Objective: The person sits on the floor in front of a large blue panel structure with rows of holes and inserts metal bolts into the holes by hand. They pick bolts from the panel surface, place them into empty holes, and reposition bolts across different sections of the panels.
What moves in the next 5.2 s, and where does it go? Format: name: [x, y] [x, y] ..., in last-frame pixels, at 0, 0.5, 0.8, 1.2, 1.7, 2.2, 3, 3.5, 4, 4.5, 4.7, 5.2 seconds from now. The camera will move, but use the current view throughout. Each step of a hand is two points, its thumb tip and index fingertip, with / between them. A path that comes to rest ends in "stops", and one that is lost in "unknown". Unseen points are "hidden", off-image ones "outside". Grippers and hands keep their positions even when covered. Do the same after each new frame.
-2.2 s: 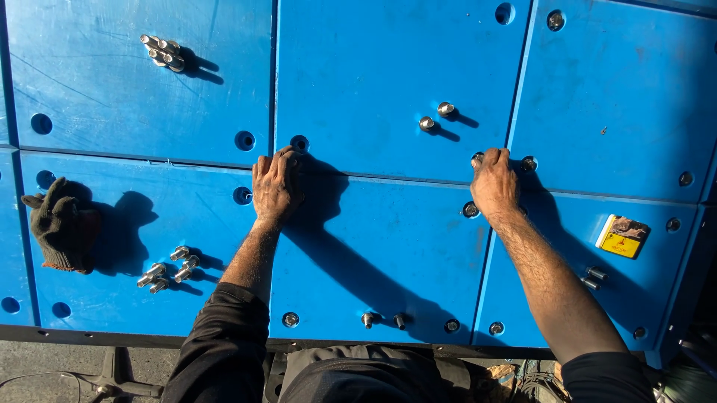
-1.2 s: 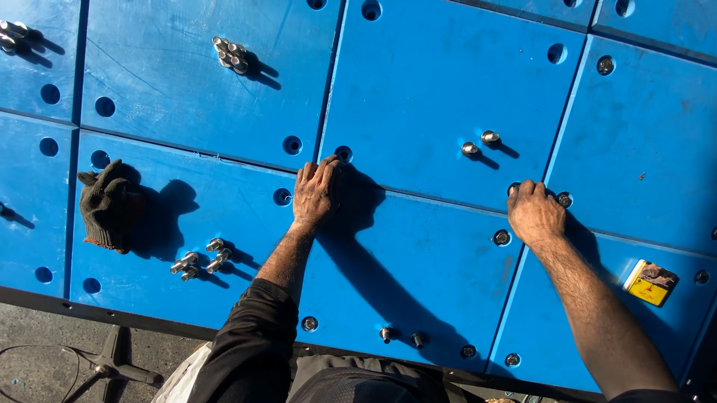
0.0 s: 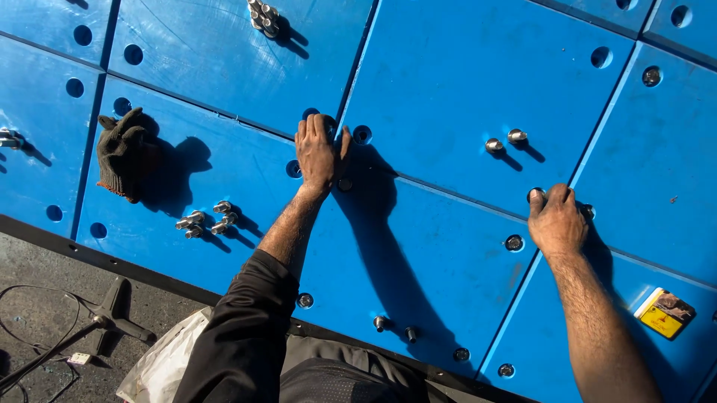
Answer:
steel hex bolt: [536, 196] [545, 198] [542, 204] [535, 211] [534, 208] [533, 206] [533, 206] [533, 206] [533, 206] [531, 197] [529, 198] [539, 184]
steel hex bolt: hidden [334, 125] [332, 129] [332, 133] [336, 134] [327, 132] [291, 130] [293, 118] [304, 126] [310, 134] [309, 136] hidden
left hand: [340, 130]/[329, 120] [363, 138]/[332, 124] [363, 137]/[335, 124] [367, 144]/[334, 129] [366, 144]/[337, 131] [354, 141]/[329, 128] [308, 123]/[296, 129] [311, 111]/[296, 116] [323, 130]/[305, 118] [327, 136]/[311, 128] [326, 139]/[305, 130] [330, 132]/[318, 131]
right hand: [532, 196]/[548, 199] [536, 195]/[553, 204] [536, 199]/[555, 206] [537, 212]/[553, 210] [540, 206]/[555, 213] [525, 227]/[538, 226] [345, 138]/[349, 132] [328, 119]/[339, 123] [398, 131]/[403, 141] [522, 191]/[542, 196] [526, 197]/[539, 195] [460, 190]/[474, 180]

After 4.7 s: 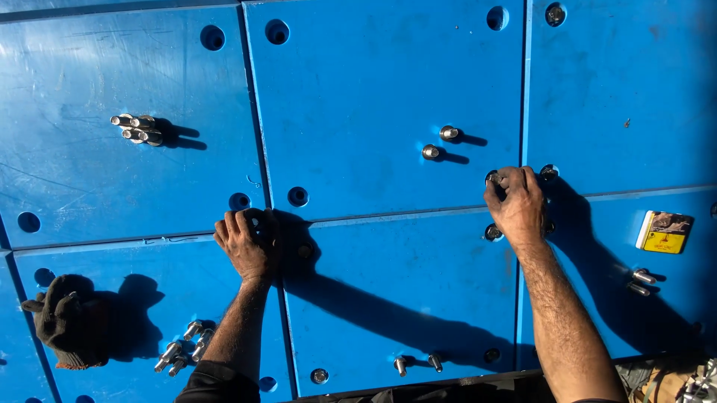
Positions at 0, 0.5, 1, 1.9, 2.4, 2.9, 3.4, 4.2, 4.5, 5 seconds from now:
steel hex bolt: [255, 223] hidden hidden hidden [229, 159] [280, 224] [290, 210] [306, 188] stops
left hand: [274, 217]/[250, 218] [273, 212]/[262, 216] [249, 162]/[241, 168] [257, 20]/[259, 15] [243, 153]/[243, 157] [291, 220]/[284, 203] [301, 195]/[300, 183] [309, 198]/[304, 185] [314, 200]/[306, 178] [314, 192]/[310, 185]
right hand: [490, 183]/[502, 176] [423, 212]/[432, 199] [264, 222]/[280, 200] [234, 189]/[279, 174] [256, 212]/[283, 191] [489, 228]/[502, 229] [480, 222]/[497, 220] [485, 43]/[494, 35] [484, 39]/[493, 27] [502, 46]/[510, 33]

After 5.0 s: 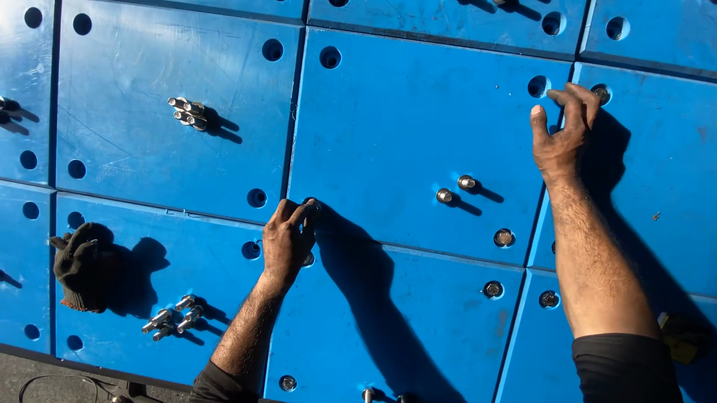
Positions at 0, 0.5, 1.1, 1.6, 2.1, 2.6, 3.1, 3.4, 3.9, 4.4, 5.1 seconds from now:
steel hex bolt: [308, 208] [303, 212] [296, 216] [293, 210] [293, 207] [296, 210] [295, 213] [286, 215] [294, 213] [295, 217] hidden
steel hex bolt: [466, 182] [477, 166] [534, 86] [535, 83] [538, 83] [539, 86] [535, 85] [533, 86] stops
left hand: [313, 213]/[311, 206] [311, 215]/[312, 207] [310, 213]/[299, 213] [296, 223]/[307, 214] [299, 218]/[303, 203] [309, 218]/[305, 204] [305, 221]/[299, 201] [301, 225]/[308, 207] [304, 221]/[299, 204] [304, 227]/[298, 209] [296, 224]/[301, 206]
right hand: [534, 112]/[546, 101] [470, 168]/[478, 165] [534, 96]/[540, 78] [530, 86]/[557, 80] [536, 92]/[556, 78] [537, 84]/[562, 80] [539, 80]/[565, 87] [541, 82]/[568, 82] [546, 82]/[574, 92] [528, 91]/[557, 79] [532, 88]/[558, 65]

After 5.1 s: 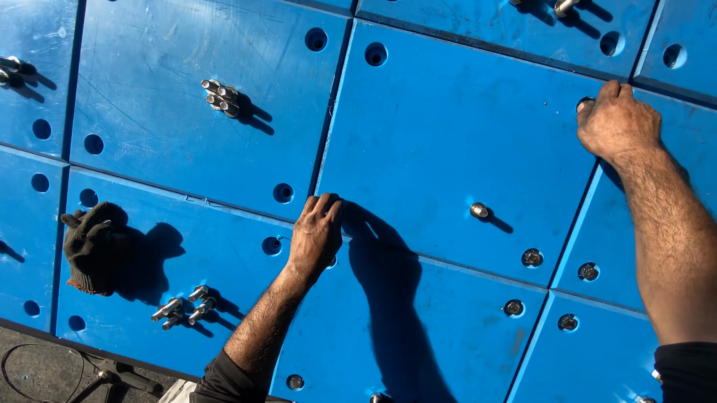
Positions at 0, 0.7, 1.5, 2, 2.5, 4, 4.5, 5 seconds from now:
steel hex bolt: [479, 210] [479, 210] [451, 176] [360, 55] [364, 25] [368, 35] [376, 40] [377, 49]
left hand: [329, 219]/[336, 200] [334, 218]/[342, 200] [460, 185]/[457, 167] [349, 59]/[358, 45] [369, 30]/[361, 31] [371, 41]/[364, 30] [369, 41]/[372, 35] [371, 47]/[370, 41]
right hand: [585, 108]/[615, 87] [586, 111]/[610, 91] [489, 262]/[505, 240] [479, 259]/[508, 243] [479, 257]/[507, 241] [516, 253]/[529, 248] [517, 244]/[532, 251] [517, 255]/[538, 253]

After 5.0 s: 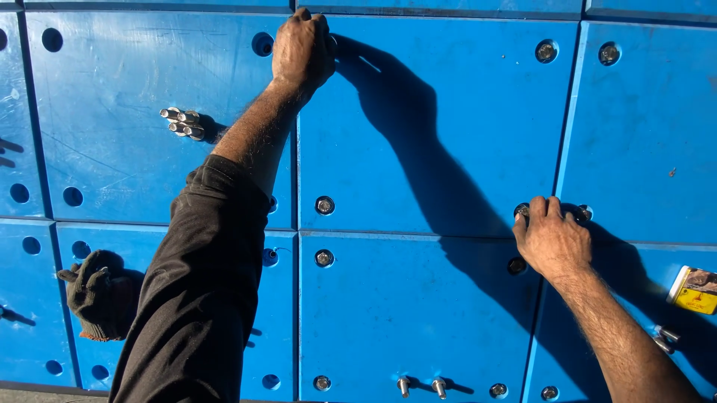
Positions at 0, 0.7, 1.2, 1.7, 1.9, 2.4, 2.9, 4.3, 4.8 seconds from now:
steel hex bolt: [523, 212] [518, 206] [513, 201] [520, 183] [513, 181] [509, 186] [511, 188] [554, 201] [554, 201]
steel hex bolt: [325, 205] [325, 205] [325, 205] [325, 205] [325, 205] [325, 205] [325, 205] [327, 181] [340, 204]
steel hex bolt: [546, 52] [546, 52] [546, 52] [546, 52] [546, 52] [546, 52] [546, 52] [570, 9] [575, 17]
steel hex bolt: [330, 44] [324, 26] [320, 9] hidden hidden hidden hidden [331, 21] [331, 21]
left hand: [325, 43]/[322, 38] [323, 23]/[316, 22] [322, 23]/[320, 8] [325, 12]/outside [323, 10]/outside [323, 24]/[324, 7] [321, 23]/[320, 7] [334, 192]/[336, 177] [330, 225]/[324, 207]
right hand: [519, 220]/[540, 212] [516, 211]/[533, 206] [510, 205]/[524, 215] [526, 202]/[529, 187] [513, 191]/[529, 189] [510, 194]/[530, 191] [517, 202]/[529, 191] [572, 12]/outside [580, 18]/[602, 26]

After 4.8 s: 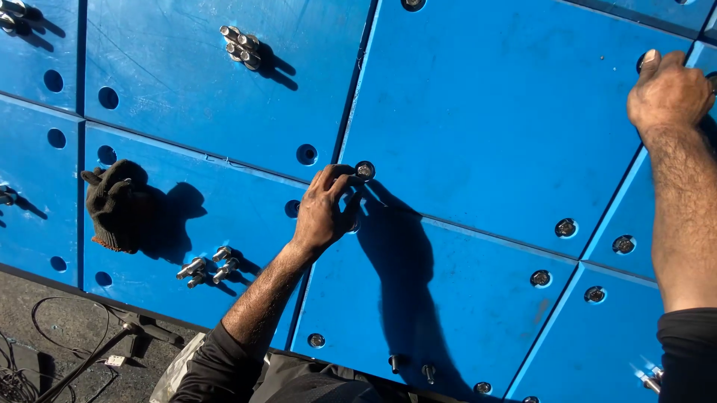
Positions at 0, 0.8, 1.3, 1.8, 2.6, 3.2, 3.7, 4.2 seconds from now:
steel hex bolt: [222, 273] [222, 273] [227, 289] [271, 359] hidden hidden hidden hidden
left hand: [355, 198]/[355, 178] [219, 311]/[204, 292] [193, 306]/[178, 283] [185, 306]/[183, 295] [133, 307]/[125, 290] [129, 308]/[119, 294] [126, 318]/[116, 302] [133, 318]/[127, 306]
right hand: [651, 65]/[669, 80] [308, 314]/[319, 310] [231, 289]/[237, 276] [268, 354]/[278, 348] [273, 364]/[275, 352] [284, 365]/[282, 348] [281, 372]/[282, 354] [295, 370]/[294, 351]

